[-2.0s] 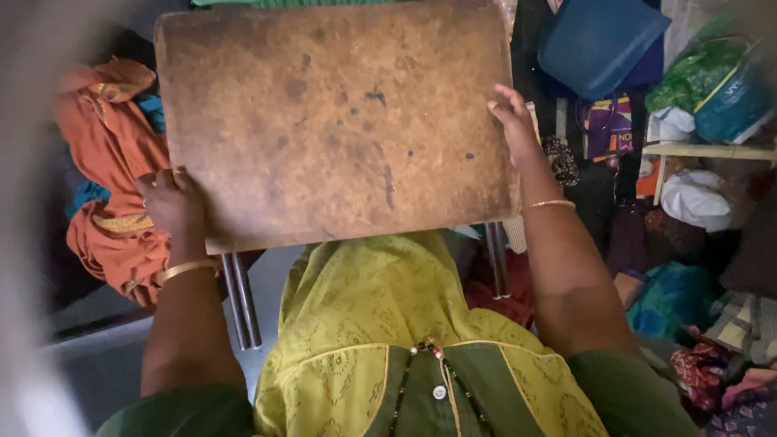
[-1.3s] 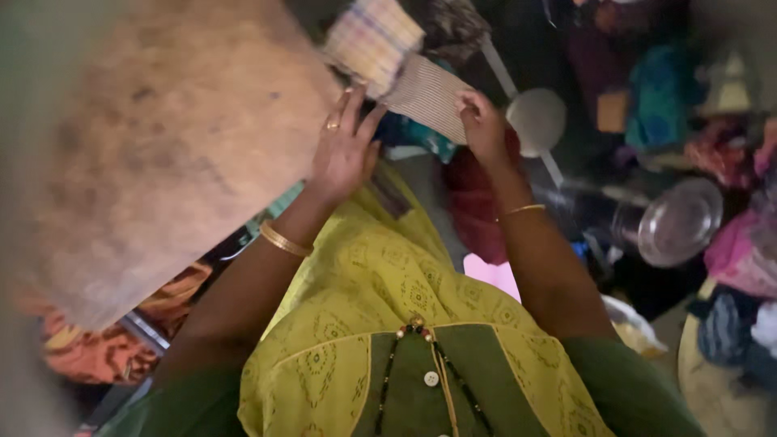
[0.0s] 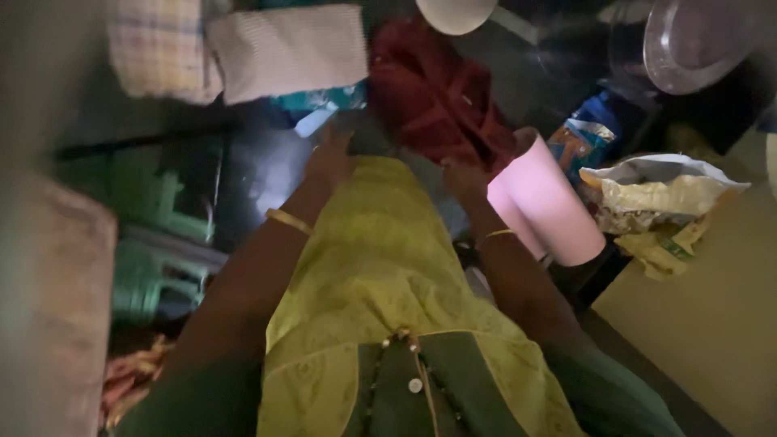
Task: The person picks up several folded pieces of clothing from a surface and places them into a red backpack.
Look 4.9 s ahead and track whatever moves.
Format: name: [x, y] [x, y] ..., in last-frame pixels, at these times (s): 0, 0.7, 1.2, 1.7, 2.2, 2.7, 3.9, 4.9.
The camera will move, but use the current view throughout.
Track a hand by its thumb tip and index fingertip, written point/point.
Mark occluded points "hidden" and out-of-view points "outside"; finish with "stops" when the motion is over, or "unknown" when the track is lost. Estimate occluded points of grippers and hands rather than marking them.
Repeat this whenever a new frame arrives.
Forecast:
red zippered bag: [437, 97] [390, 94] [440, 118] [352, 182] outside outside [5, 278] hidden
left hand: [355, 164]/[350, 133] [355, 145]/[348, 119] [352, 171]/[338, 125] [254, 268]/[206, 217] [42, 434]/outside [15, 325]/outside [46, 245]/[17, 214] [299, 116]/[298, 91]
right hand: [444, 171]/[444, 163] [401, 145]/[410, 131] [448, 157]/[446, 145] [470, 311]/[429, 282] [93, 232]/[53, 261] outside outside [457, 125]/[453, 115]

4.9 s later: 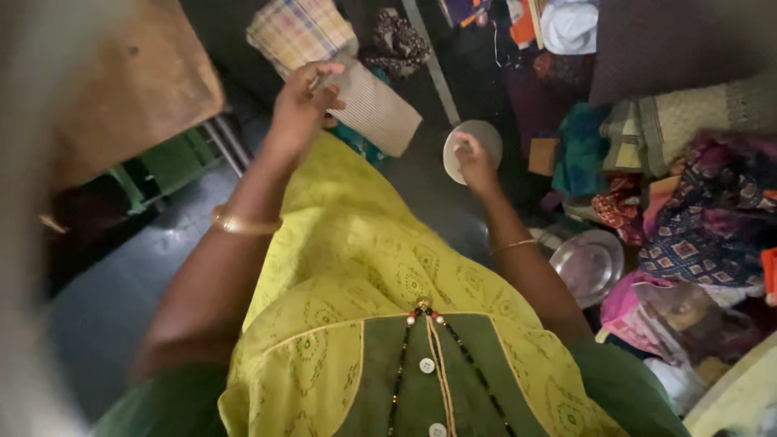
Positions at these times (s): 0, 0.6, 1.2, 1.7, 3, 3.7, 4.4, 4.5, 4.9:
stack of striped, teal and orange clothes: [370, 109] [370, 109] [318, 61] [318, 97] [321, 105] outside outside outside outside
left hand: [332, 92]/[341, 68] [364, 81]/[339, 78] [331, 32]/[287, 43] [320, 97]/[285, 93] [320, 134]/[286, 117] [279, 58]/[292, 21] outside outside outside
right hand: [460, 147]/[458, 136] [408, 100]/[409, 95] [387, 33]/[387, 30] [381, 42]/[376, 53] [397, 88]/[386, 87] outside outside outside outside

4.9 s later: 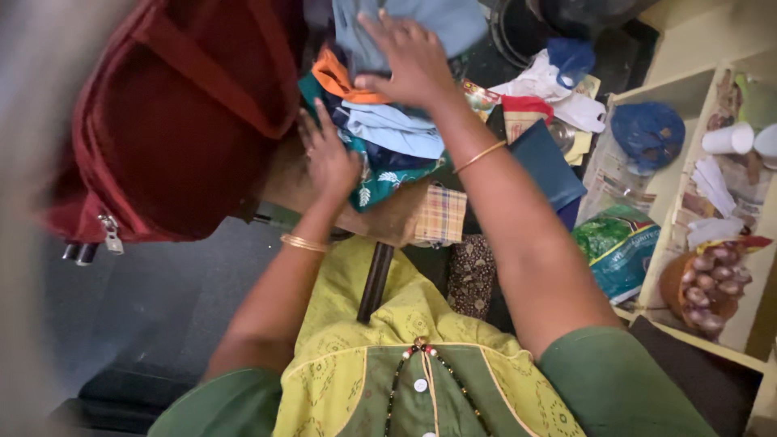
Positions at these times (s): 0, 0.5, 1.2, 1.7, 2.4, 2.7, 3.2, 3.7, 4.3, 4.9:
stack of striped, teal and orange clothes: [388, 109] [372, 104] [406, 274] stops
folded purple floral cloth: [471, 277] [471, 277] [471, 277] [471, 277] [471, 277] [471, 277] [509, 242] [530, 264] [475, 241] [456, 142]
left hand: [354, 151]/[313, 99] [356, 158]/[365, 120] [357, 155]/[367, 118] [453, 218]/[470, 199] [462, 242]/[467, 223] [477, 216]/[474, 199] [496, 215]/[490, 193] [516, 287]/[526, 283] [408, 270]/[390, 238] [384, 274]/[370, 241]
right hand: [359, 82]/[366, 12] [387, 23]/outside [368, 61]/[387, 6] [524, 222]/[539, 204] [508, 293]/[510, 294] [505, 291]/[493, 289] [508, 283]/[500, 282] [551, 294]/[530, 275] [494, 278]/[479, 254] [494, 134]/[470, 115]

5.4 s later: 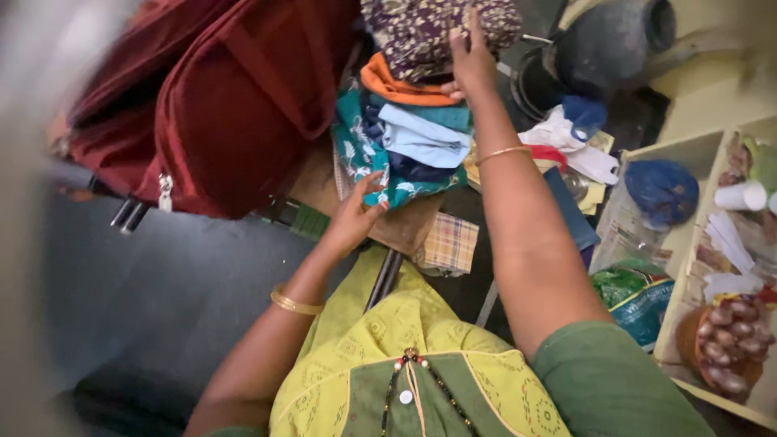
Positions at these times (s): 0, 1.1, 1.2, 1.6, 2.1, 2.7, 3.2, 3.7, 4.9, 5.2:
folded purple floral cloth: [437, 30] hidden hidden hidden hidden hidden hidden [628, 68] stops
stack of clothes with pastel plaid top: [447, 244] [447, 244] [447, 244] [447, 244] [524, 156] [536, 157] [580, 258] outside [561, 128] [560, 128]
left hand: [386, 204]/[379, 170] [421, 216]/[410, 186] [422, 212]/[410, 184] [457, 186]/[432, 157] [442, 173]/[422, 141] [426, 146]/[414, 137] [537, 278]/[540, 213] [539, 322]/[518, 250] [503, 79]/[479, 58] [498, 96]/[474, 67]
right hand: [457, 37]/[480, 16] [488, 273]/[489, 265] [483, 268]/[483, 265] [488, 219]/[489, 212] [504, 183]/[502, 177] [528, 155]/[522, 143] [498, 231]/[490, 223] [485, 290]/[473, 288] [471, 144]/[464, 145] [469, 142]/[463, 145]

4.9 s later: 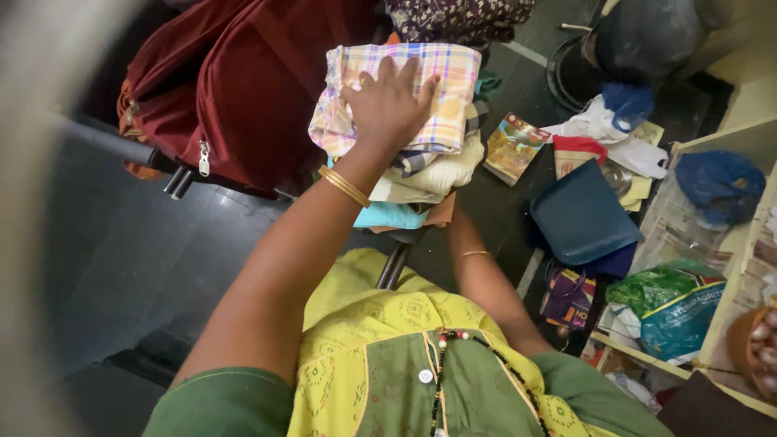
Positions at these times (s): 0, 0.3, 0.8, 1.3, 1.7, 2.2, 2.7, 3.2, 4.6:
red zippered bag: [249, 91] [249, 91] [249, 91] [249, 91] [249, 91] [249, 91] [249, 91] [249, 91] [397, 112]
stack of clothes with pastel plaid top: [401, 121] [402, 123] [464, 144] [524, 157] [521, 174] [514, 182] [515, 177] [506, 173] [505, 108]
left hand: [434, 82]/[412, 58] [427, 101]/[404, 67] [469, 136]/[458, 93] [420, 170]/[437, 147] [401, 198]/[417, 182] [396, 194]/[416, 178] [393, 191]/[411, 174] [387, 178]/[404, 159] [317, 32]/[322, 6]
right hand: [432, 161]/[426, 162] [430, 159]/[424, 162] [484, 141]/[494, 111] [532, 159]/[548, 134] [556, 148]/[563, 145] [516, 169]/[545, 127] [525, 196]/[518, 153] [502, 185]/[535, 123] [421, 160]/[443, 162]

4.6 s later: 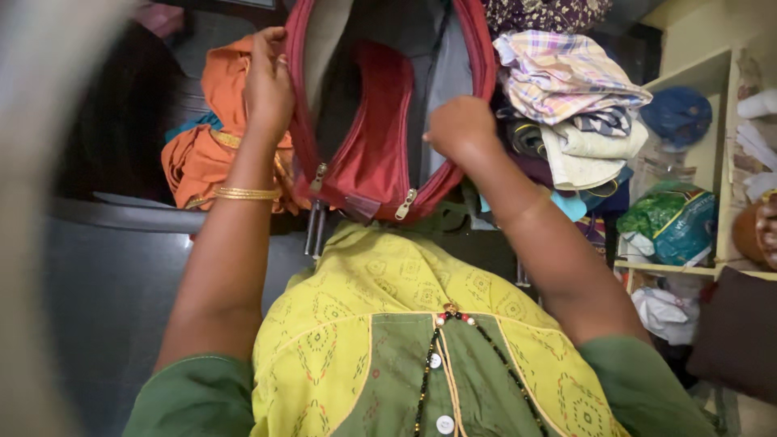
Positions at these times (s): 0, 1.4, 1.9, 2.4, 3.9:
red zippered bag: [388, 103] [358, 77] [349, 82] [349, 70] [387, 99]
folded purple floral cloth: [546, 15] hidden hidden hidden [525, 10]
left hand: [283, 58]/[279, 31] outside/[281, 5] [288, 9]/[281, 15] [281, 22]/outside [388, 111]/[391, 103]
right hand: [424, 139]/[444, 134] [373, 206]/[344, 198] [389, 189]/[372, 165] [404, 245]/[402, 212] [539, 1]/outside

